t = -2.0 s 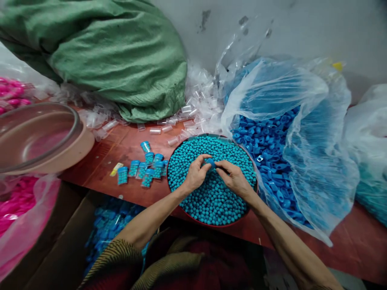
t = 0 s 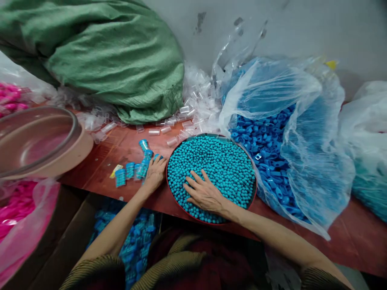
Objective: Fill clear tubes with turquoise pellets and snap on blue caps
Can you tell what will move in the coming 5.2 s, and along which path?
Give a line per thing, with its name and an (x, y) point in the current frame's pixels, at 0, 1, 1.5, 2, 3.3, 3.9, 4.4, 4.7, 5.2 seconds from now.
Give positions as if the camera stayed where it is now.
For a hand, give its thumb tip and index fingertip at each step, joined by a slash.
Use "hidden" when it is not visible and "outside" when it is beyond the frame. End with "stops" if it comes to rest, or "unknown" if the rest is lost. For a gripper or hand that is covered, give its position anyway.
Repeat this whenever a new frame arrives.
left hand: (165, 166)/(171, 160) (199, 144)/(204, 138) (199, 158)/(203, 152) (203, 176)/(207, 172) (203, 173)/(205, 163) (208, 169)/(211, 157) (211, 170)/(215, 149) (210, 168)/(215, 150) (208, 170)/(214, 158)
right hand: (187, 201)/(183, 187) (207, 141)/(199, 138) (219, 145)/(214, 138) (210, 165)/(204, 165) (201, 138)/(200, 138) (215, 150)/(214, 149) (217, 155)/(215, 153) (216, 156)/(212, 151) (226, 159)/(222, 154)

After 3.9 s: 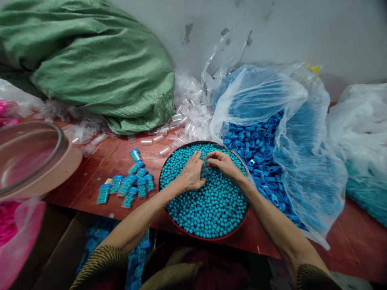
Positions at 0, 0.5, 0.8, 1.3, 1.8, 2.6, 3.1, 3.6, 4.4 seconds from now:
clear plastic tube: (204, 168) (207, 168) (207, 169) (210, 171) (200, 175) (176, 171) (163, 168) hidden hidden
left hand: (203, 179)/(205, 167) (205, 179)/(208, 158) (204, 178)/(208, 159) (202, 180)/(208, 168) (201, 183)/(204, 169) (208, 182)/(210, 166) (166, 175)/(164, 158) (177, 178)/(183, 167) (196, 182)/(197, 168)
right hand: (208, 160)/(207, 158) (210, 164)/(209, 163) (209, 165)/(205, 161) (220, 167)/(216, 163) (211, 158)/(209, 159) (194, 182)/(194, 159) (166, 163)/(165, 159) (187, 174)/(186, 173) (212, 153)/(204, 157)

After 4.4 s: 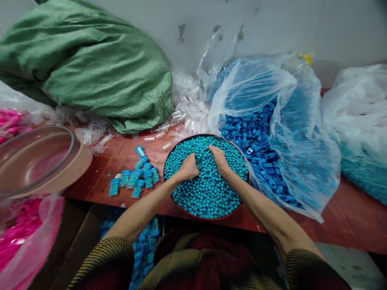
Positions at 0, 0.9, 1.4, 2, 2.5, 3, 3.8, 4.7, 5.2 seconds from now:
blue cap: hidden hidden hidden hidden hidden (213, 163) (216, 163) (203, 164) (201, 168)
left hand: (198, 172)/(198, 159) (196, 169)/(190, 151) (197, 168)/(197, 162) (196, 168)/(195, 165) (196, 168)/(197, 164) (194, 165)/(194, 163) (197, 167)/(195, 165) (197, 170)/(197, 165) (199, 173)/(200, 159)
right hand: (210, 143)/(204, 149) (208, 153)/(202, 148) (203, 167)/(199, 164) (224, 127)/(223, 126) (223, 155)/(221, 150) (216, 167)/(211, 160) (223, 169)/(214, 166) (209, 167)/(204, 163) (205, 170)/(201, 169)

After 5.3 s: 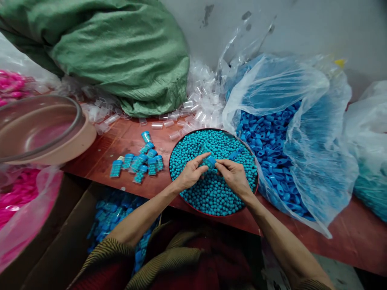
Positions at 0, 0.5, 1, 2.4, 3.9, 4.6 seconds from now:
clear plastic tube: (207, 163) (206, 166) (210, 167) (170, 164) hidden hidden
blue cap: (212, 162) (210, 164) (211, 160) (173, 159) hidden hidden
blue cap: (238, 151) (238, 151) (238, 151) (238, 151) (224, 156) (215, 153)
left hand: (209, 168)/(211, 154) (209, 166)/(211, 159) (213, 167)/(212, 153) (175, 162)/(175, 155) (210, 160)/(209, 156) (212, 161)/(213, 148)
right hand: (215, 164)/(210, 163) (217, 170)/(212, 168) (205, 178)/(210, 154) (200, 179)/(198, 162) (227, 158)/(224, 156) (218, 155)/(211, 154)

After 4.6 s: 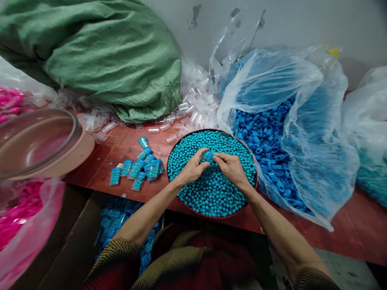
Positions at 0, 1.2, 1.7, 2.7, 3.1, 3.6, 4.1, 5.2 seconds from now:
clear plastic tube: (206, 158) (205, 168) (207, 171) (154, 159) hidden hidden hidden hidden
blue cap: (210, 155) (206, 161) (208, 162) (156, 153) hidden hidden hidden hidden
blue cap: hidden hidden hidden hidden hidden (217, 154) (207, 151) (207, 156)
left hand: (208, 163)/(209, 149) (208, 167)/(208, 153) (209, 167)/(209, 158) (159, 156)/(157, 149) (178, 153)/(178, 148) (203, 159)/(203, 152) (205, 157)/(206, 153) (209, 161)/(209, 148)
right hand: (214, 157)/(207, 156) (197, 178)/(206, 151) (196, 177)/(207, 155) (224, 154)/(225, 144) (254, 142)/(251, 139) (219, 158)/(219, 154) (214, 156)/(208, 149) (213, 159)/(210, 160)

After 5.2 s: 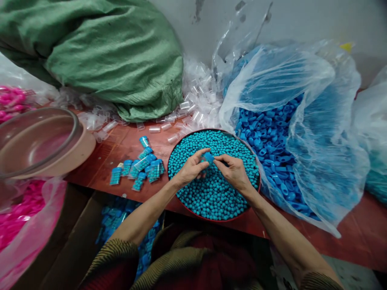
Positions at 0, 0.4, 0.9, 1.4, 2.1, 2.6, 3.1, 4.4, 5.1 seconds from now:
clear plastic tube: (204, 160) (203, 163) (207, 164) (207, 169) (150, 160) hidden hidden hidden hidden
blue cap: (209, 158) (206, 160) (208, 158) (208, 160) (151, 155) hidden hidden hidden hidden
clear plastic tube: hidden hidden hidden hidden (202, 151) (202, 150) (205, 153) (205, 161) (206, 160)
blue cap: hidden hidden hidden hidden hidden (228, 142) (209, 149) (209, 158) (208, 154)
left hand: (211, 163)/(211, 149) (209, 161)/(208, 155) (210, 165)/(209, 150) (211, 164)/(212, 157) (156, 154)/(154, 146) (205, 155)/(203, 146) (208, 155)/(208, 152) (210, 159)/(210, 152) (211, 160)/(209, 148)
right hand: (214, 161)/(211, 162) (214, 165)/(211, 164) (205, 172)/(208, 152) (197, 174)/(208, 153) (244, 137)/(239, 132) (228, 145)/(228, 143) (218, 153)/(213, 150) (214, 161)/(209, 159) (203, 173)/(206, 150)

